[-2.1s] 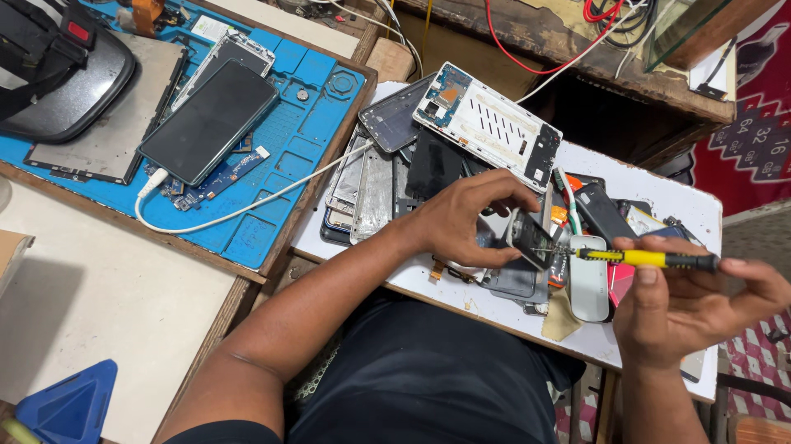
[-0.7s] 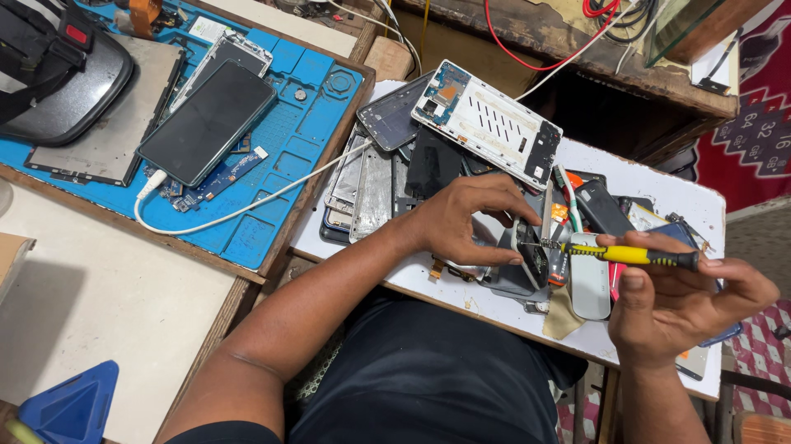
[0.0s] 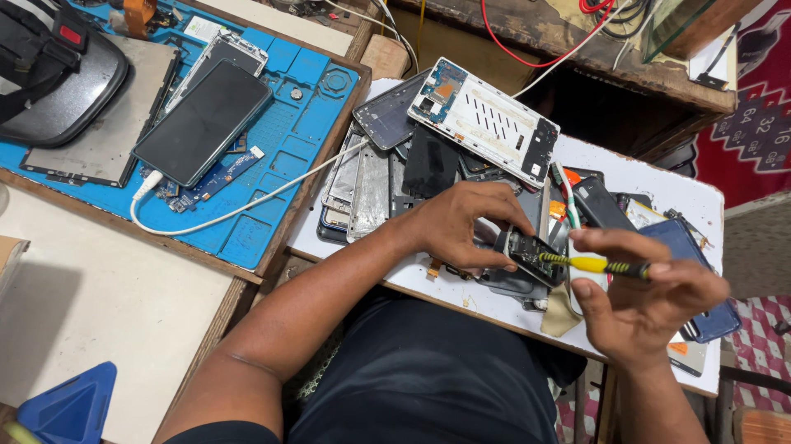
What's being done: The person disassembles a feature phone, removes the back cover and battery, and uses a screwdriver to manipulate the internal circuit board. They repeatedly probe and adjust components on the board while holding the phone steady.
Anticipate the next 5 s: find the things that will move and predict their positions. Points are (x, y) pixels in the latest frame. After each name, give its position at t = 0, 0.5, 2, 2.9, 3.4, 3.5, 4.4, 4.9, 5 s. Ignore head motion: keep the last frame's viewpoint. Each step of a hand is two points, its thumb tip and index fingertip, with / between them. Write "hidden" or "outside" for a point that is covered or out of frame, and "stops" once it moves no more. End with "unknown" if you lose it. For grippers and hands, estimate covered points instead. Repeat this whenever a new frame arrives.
black feature phone with open back: (535, 257) (537, 254) (543, 258) (519, 242) (522, 248) (518, 247) stops
yellow and black screwdriver: (587, 263) (576, 260) hidden (660, 232) (618, 228) (597, 231) (564, 242) stops
left hand: (507, 267)/(527, 231) (506, 268)/(544, 208) (560, 307)/(565, 221) (511, 261)/(531, 212) (532, 267)/(545, 214) (534, 248)/(539, 215) (519, 229)/(526, 217) stops
right hand: (575, 276)/(654, 271) (565, 281)/(640, 271) (566, 399)/(601, 373) (684, 229)/(669, 227) (618, 236)/(647, 212) (597, 239)/(625, 222) (565, 251)/(587, 241) stops

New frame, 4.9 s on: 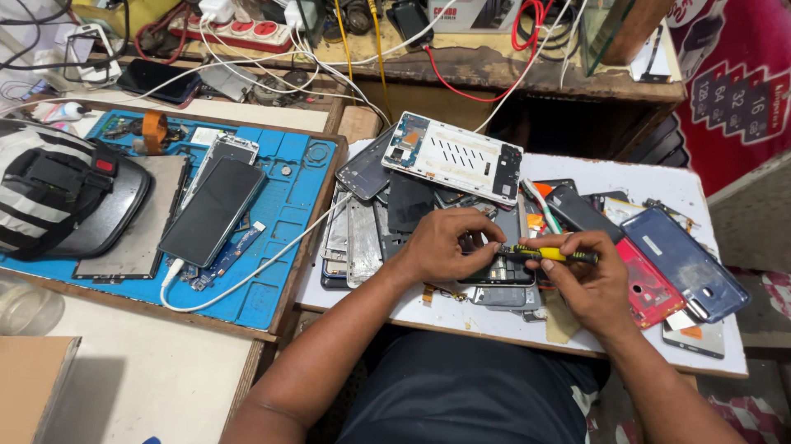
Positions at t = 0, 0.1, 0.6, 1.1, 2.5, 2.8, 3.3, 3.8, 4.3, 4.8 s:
yellow and black screwdriver: (545, 253) (542, 254) (545, 253) (548, 248) (537, 255) (542, 254) (565, 245) stops
left hand: (494, 246)/(497, 238) (493, 247)/(498, 238) (491, 246)/(496, 236) (492, 248)/(493, 239) (483, 250)/(480, 242) (485, 246)/(481, 236) (488, 221)/(488, 222) (486, 225)/(484, 221) (492, 230)/(495, 220) (491, 233)/(496, 225)
right hand: (547, 261)/(563, 249) (547, 263)/(563, 252) (548, 261)/(563, 249) (549, 257)/(569, 238) (539, 264)/(557, 247) (541, 264)/(562, 247) (562, 254)/(592, 242) (567, 253)/(597, 243) (568, 256)/(598, 247) (563, 258)/(596, 249)

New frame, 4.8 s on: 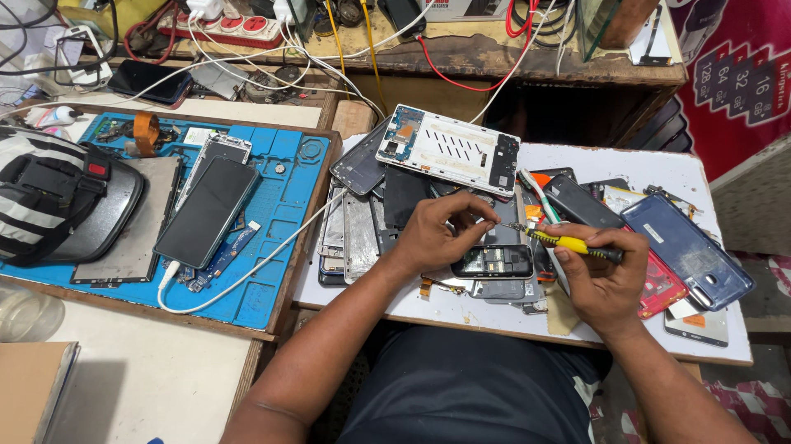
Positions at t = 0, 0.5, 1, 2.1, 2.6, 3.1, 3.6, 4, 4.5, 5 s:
yellow and black screwdriver: (565, 242) (561, 243) (560, 243) (600, 245) (597, 252) (594, 254) (584, 255) (580, 254) (576, 248) (572, 251)
left hand: (487, 226)/(492, 218) (488, 227)/(493, 211) (490, 230)/(495, 210) (491, 276)/(513, 234) (487, 273)/(511, 225) stops
right hand: (561, 249)/(595, 240) (558, 251)/(588, 240) (558, 251)/(587, 238) (584, 250)/(664, 236) (583, 258)/(661, 242) (587, 256)/(646, 244) (576, 255)/(628, 244) (573, 256)/(626, 244) (566, 256)/(615, 236) (556, 257)/(610, 239)

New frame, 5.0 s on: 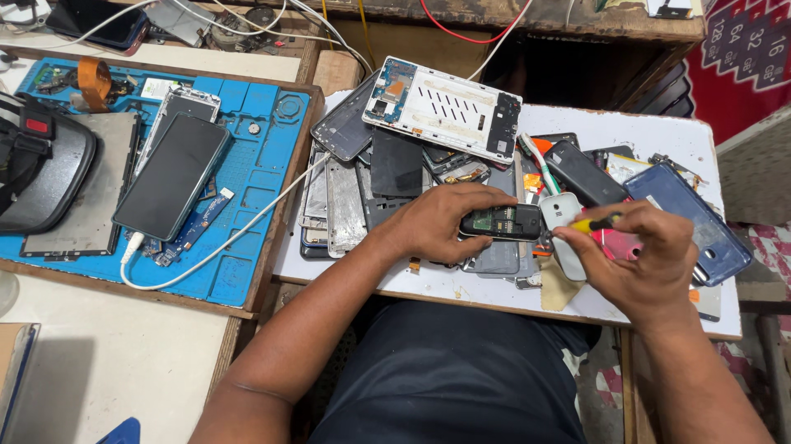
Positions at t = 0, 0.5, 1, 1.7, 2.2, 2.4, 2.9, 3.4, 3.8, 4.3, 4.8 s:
black feature phone with open back: (501, 222) (501, 222) (504, 221) (504, 223) (501, 222) (497, 229) (477, 226) (478, 237) (480, 249) (481, 237) (483, 234)
yellow and black screwdriver: (581, 227) (575, 226) (566, 227) (579, 219) (570, 222) (562, 239) (584, 242) (576, 234) (520, 226) stops
left hand: (483, 245)/(514, 200) (485, 244)/(516, 198) (484, 244)/(515, 199) (483, 245)/(519, 200) (496, 248)/(513, 201) (501, 247)/(513, 202) (482, 232)/(487, 185) (493, 239)/(499, 201) (489, 286)/(491, 219) (490, 277)/(484, 209) (491, 276)/(493, 204)
right hand: (561, 231)/(626, 215) (568, 226)/(621, 208) (565, 231)/(606, 214) (564, 223)/(625, 208) (541, 230)/(600, 211) (535, 247)/(592, 242) (559, 247)/(649, 239) (565, 241)/(639, 239) (513, 239)/(579, 228) (514, 244)/(580, 240) (511, 243)/(577, 233)

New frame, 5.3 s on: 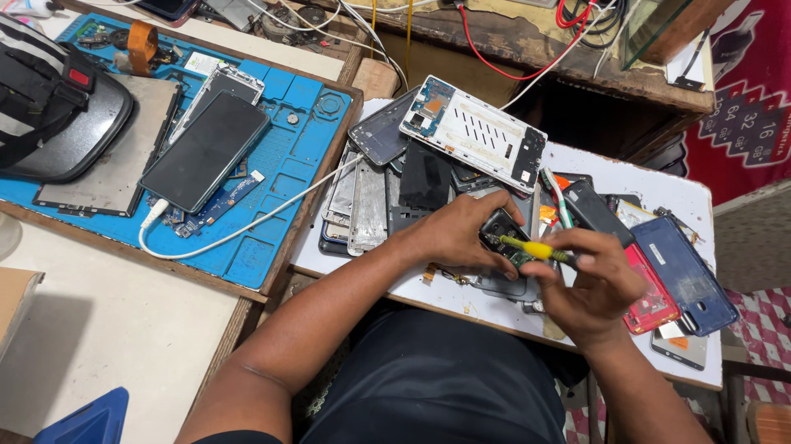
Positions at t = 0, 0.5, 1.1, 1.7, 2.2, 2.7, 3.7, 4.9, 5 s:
yellow and black screwdriver: (535, 249) (546, 245) (552, 248) (549, 250) (548, 245) (550, 245) (547, 239) (554, 234) (546, 238)
right hand: (519, 265)/(585, 256) (540, 260)/(597, 251) (549, 260)/(605, 245) (533, 258)/(610, 251) (546, 258)/(601, 244) (536, 255)/(606, 238) (541, 270)/(600, 245) (558, 249)/(601, 228) (536, 263)/(595, 239)

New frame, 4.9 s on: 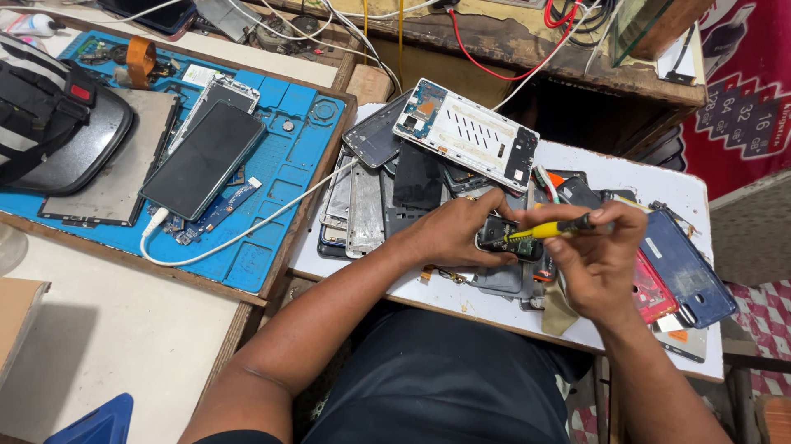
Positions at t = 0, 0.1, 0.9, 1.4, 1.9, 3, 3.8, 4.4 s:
right hand: (548, 245)/(589, 223) (527, 260)/(584, 234) (526, 258)/(589, 235) (533, 249)/(597, 232) (540, 248)/(586, 227) (547, 241)/(602, 225) (542, 242)/(597, 224) (550, 238)/(607, 225)

